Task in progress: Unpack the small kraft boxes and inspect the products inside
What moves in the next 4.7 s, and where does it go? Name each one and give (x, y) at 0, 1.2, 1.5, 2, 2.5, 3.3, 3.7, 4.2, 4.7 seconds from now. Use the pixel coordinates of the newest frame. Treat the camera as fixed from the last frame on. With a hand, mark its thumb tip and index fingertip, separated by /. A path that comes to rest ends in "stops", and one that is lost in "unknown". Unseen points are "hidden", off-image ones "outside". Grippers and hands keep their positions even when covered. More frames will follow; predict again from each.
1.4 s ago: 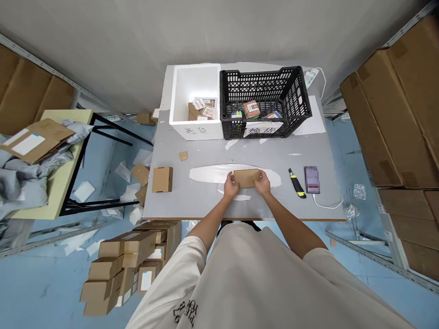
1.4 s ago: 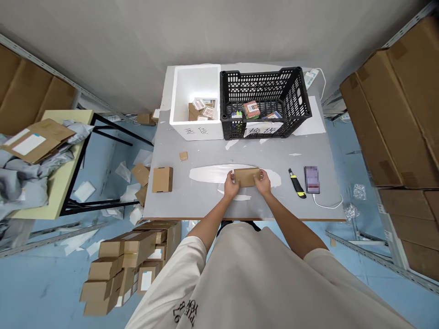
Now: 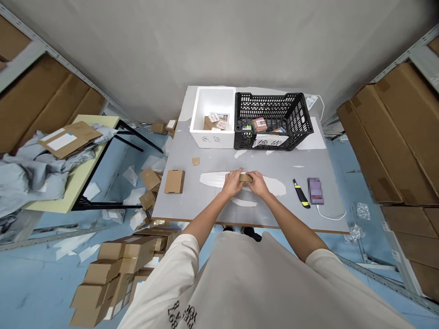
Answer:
small kraft box: (246, 178) (240, 182) (243, 182) (246, 187) (250, 187) (270, 188) (270, 191) (269, 186) (257, 184)
left hand: (241, 183)/(244, 171) (230, 186)/(232, 177) (232, 182)/(234, 177) (240, 189)/(239, 178) (242, 187)/(247, 179) (262, 196)/(263, 191) (262, 198)/(258, 190) (254, 197)/(253, 193) (246, 198)/(253, 190)
right hand: (249, 183)/(246, 174) (252, 183)/(249, 176) (257, 183)/(257, 178) (250, 184)/(253, 173) (257, 194)/(257, 189) (279, 197)/(275, 189) (282, 195)/(278, 194) (284, 174)/(286, 178) (268, 170)/(271, 174)

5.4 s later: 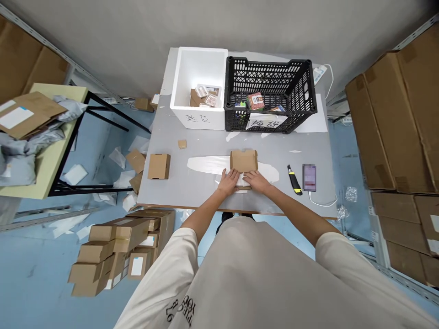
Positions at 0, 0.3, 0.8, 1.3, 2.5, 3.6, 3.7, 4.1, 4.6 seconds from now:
white tissue-wrapped packet: (247, 181) (246, 181) (248, 179) (278, 181) stops
white tissue wrapping: (240, 180) (240, 180) (240, 180) (240, 180) (241, 177) (290, 178) (294, 179) stops
left hand: (238, 188)/(242, 173) (238, 188)/(239, 172) (238, 187)/(240, 172) (245, 185)/(247, 170) (240, 184)/(238, 170) (242, 184)/(241, 171) (242, 185)/(242, 171) (241, 185)/(243, 178) (233, 184)/(234, 185)
right hand: (249, 182)/(244, 182) (247, 183)/(242, 182) (253, 179)/(250, 180) (281, 181)/(282, 179) (244, 178)/(246, 174) unknown

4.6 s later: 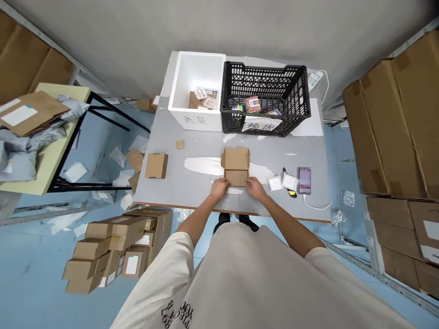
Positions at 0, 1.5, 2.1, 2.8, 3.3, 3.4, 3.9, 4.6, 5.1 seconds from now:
small kraft box: (236, 167) (203, 155) stops
white tissue wrapping: (290, 182) (290, 182) (291, 180) (292, 181) (289, 178) (284, 175) (255, 173) (250, 174) (247, 174)
left hand: (227, 185)/(228, 186) (217, 174)/(221, 172) (271, 188)/(272, 184) (291, 189)/(295, 181) (290, 185)/(290, 176) (285, 183)/(284, 174) (251, 174)/(252, 171) (249, 187)/(248, 172) (244, 187)/(245, 175)
right hand: (248, 186)/(245, 182) (238, 176)/(235, 174) (291, 188)/(288, 185) (300, 186)/(298, 184) (296, 183)/(294, 179) (291, 181)/(289, 176) (262, 177)/(256, 171) (254, 186)/(251, 180) (247, 185)/(250, 180)

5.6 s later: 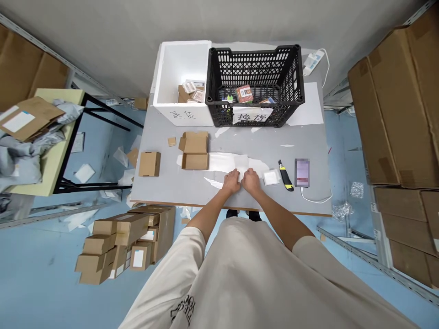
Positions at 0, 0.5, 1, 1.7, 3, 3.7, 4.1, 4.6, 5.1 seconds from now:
left hand: (237, 183)/(240, 174) (246, 180)/(241, 174) (245, 180)/(242, 174) (237, 176)/(238, 176) (242, 179)/(240, 177) (241, 180)/(241, 179) (224, 180)/(224, 179) (235, 173)/(237, 171) (235, 175)/(234, 175)
right hand: (246, 178)/(245, 178) (261, 178)/(260, 178) (253, 181)/(250, 176) (248, 181)/(248, 172) (248, 182)/(247, 169) (250, 184)/(247, 169) (245, 181)/(246, 169) (245, 179)/(246, 170) (247, 178)/(249, 181)

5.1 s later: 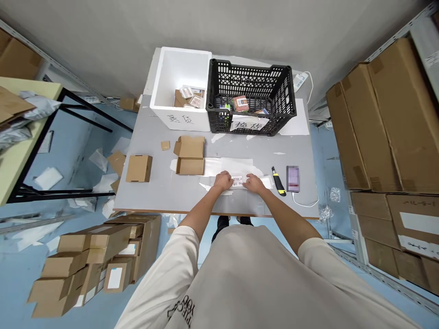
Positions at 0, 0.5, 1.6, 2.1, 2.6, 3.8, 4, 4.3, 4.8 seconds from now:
small clear product case with pink contents: (237, 181) (238, 182) (243, 167) (247, 166) (248, 165) (238, 166) (233, 162) (217, 152) (204, 127)
left hand: (232, 180)/(231, 181) (228, 193)/(229, 174) (244, 177)/(242, 171) (254, 174)/(254, 171) (257, 174)/(256, 172) (249, 179)/(247, 174) (233, 175)/(229, 167) (202, 161)/(200, 155) (175, 125)/(175, 118)
right hand: (244, 183)/(246, 186) (241, 189)/(240, 174) (253, 189)/(258, 163) (258, 186)/(263, 164) (260, 186)/(266, 162) (258, 188)/(257, 169) (243, 182)/(242, 164) (214, 166)/(218, 147) (191, 125)/(195, 120)

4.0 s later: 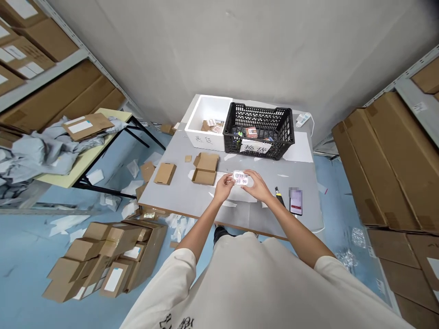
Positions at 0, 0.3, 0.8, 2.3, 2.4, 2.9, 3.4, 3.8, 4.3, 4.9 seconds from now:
white tissue wrapping: (241, 195) (241, 195) (241, 195) (241, 195) (241, 195) (243, 191) (241, 191) (212, 173) (204, 174) (199, 169)
small clear product case with pink contents: (240, 178) (228, 168) (221, 148) (211, 123) stops
left hand: (235, 180)/(233, 175) (213, 167)/(213, 163) (199, 141)/(200, 137) (218, 163)/(221, 158) (223, 169)/(226, 165) (236, 192)/(238, 185) (234, 187)/(234, 187) (204, 173)/(205, 172) (197, 178)/(200, 176) (203, 175)/(207, 174)
right hand: (243, 186)/(243, 172) (222, 172)/(227, 158) (210, 142)/(213, 140) (234, 161)/(233, 160) (240, 168)/(239, 166) (247, 193)/(248, 187) (244, 188)/(243, 187) (214, 175)/(212, 174) (204, 176)/(203, 176) (220, 177)/(218, 175)

